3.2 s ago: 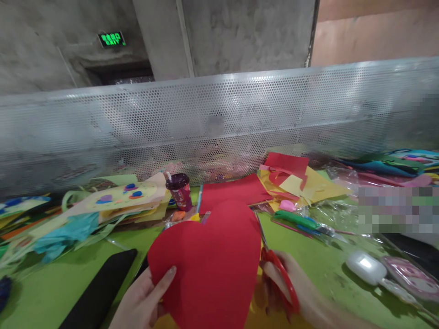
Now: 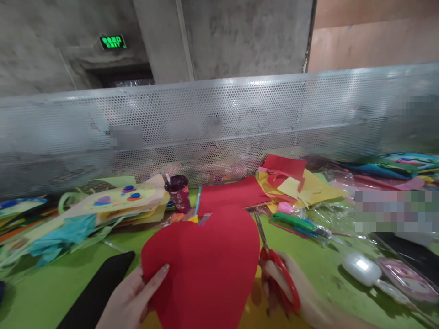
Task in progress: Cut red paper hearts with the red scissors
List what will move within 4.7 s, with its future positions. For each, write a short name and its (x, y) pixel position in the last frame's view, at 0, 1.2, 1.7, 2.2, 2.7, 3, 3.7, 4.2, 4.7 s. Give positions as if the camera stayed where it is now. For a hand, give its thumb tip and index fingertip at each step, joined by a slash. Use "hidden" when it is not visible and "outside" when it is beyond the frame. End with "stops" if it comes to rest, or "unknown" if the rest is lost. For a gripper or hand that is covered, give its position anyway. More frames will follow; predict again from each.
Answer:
red paper heart: hidden (201, 265) (200, 266) (200, 266) (200, 267) (199, 267) (197, 264) (192, 249) (198, 250)
red-handled scissors: (272, 259) (270, 262) (271, 262) (270, 263) (269, 264) (269, 264) (272, 257) (270, 250) (252, 259)
right hand: (254, 259)/(260, 278) (252, 269)/(261, 282) (253, 265)/(264, 281) (252, 268)/(259, 280) (252, 269)/(260, 283) (252, 269)/(261, 282) (256, 257)/(265, 275) (254, 252)/(259, 260) (235, 260)/(239, 266)

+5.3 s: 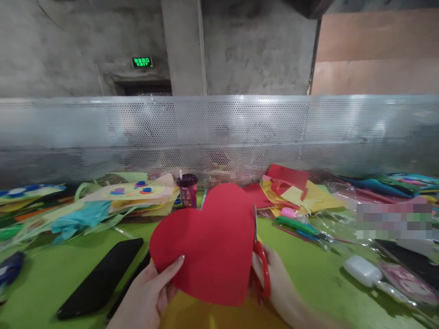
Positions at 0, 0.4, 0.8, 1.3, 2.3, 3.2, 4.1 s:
right hand: (237, 246)/(235, 249) (238, 247)/(235, 252) (236, 248)/(234, 250) (236, 248)/(232, 253) (242, 246)/(244, 256) stops

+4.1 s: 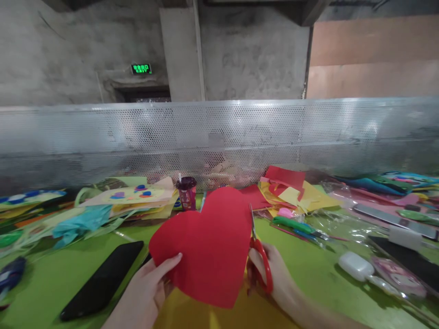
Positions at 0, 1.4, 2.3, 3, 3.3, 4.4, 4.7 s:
red-handled scissors: (257, 246) (258, 247) (257, 247) (257, 247) (257, 246) (267, 232) (267, 234)
left hand: (184, 257)/(180, 240) (183, 258)/(178, 239) (187, 257)/(181, 239) (183, 253)/(177, 238) (183, 254)/(178, 240) (179, 238)/(179, 230) unknown
right hand: (242, 248)/(245, 256) (241, 247)/(245, 258) (240, 245)/(237, 254) (241, 248)/(242, 257) (241, 247)/(241, 255) (256, 238)/(266, 244) (254, 238)/(264, 245)

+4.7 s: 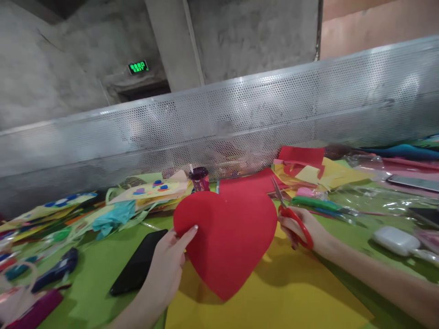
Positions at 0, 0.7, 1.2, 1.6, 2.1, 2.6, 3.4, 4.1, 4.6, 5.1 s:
red paper heart: (225, 237) (229, 247) (228, 247) (219, 236) (214, 233) stops
red-handled scissors: (289, 214) (295, 207) (294, 210) (288, 224) (286, 224) stops
right hand: (275, 219)/(287, 225) (280, 207)/(292, 218) (278, 213)/(291, 222) (274, 230)/(285, 236) (276, 234)/(287, 236) stops

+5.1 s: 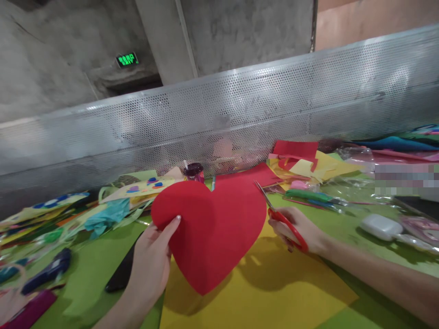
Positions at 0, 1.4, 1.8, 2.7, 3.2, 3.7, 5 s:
red paper heart: (207, 228) (205, 223) (205, 221) (221, 200) (256, 208) (269, 227) (226, 190)
red-handled scissors: (276, 217) (276, 218) (277, 217) (299, 194) (291, 205) (323, 187) (322, 180)
left hand: (179, 215)/(178, 207) (178, 213)/(174, 200) (178, 212)/(175, 201) (192, 206)/(190, 199) (253, 224)/(254, 201) unknown
right hand: (267, 225)/(279, 229) (269, 225)/(280, 231) (269, 224)/(278, 229) (288, 193)/(294, 200) (267, 209)/(255, 200) (298, 200)/(290, 189) (304, 178)/(304, 186)

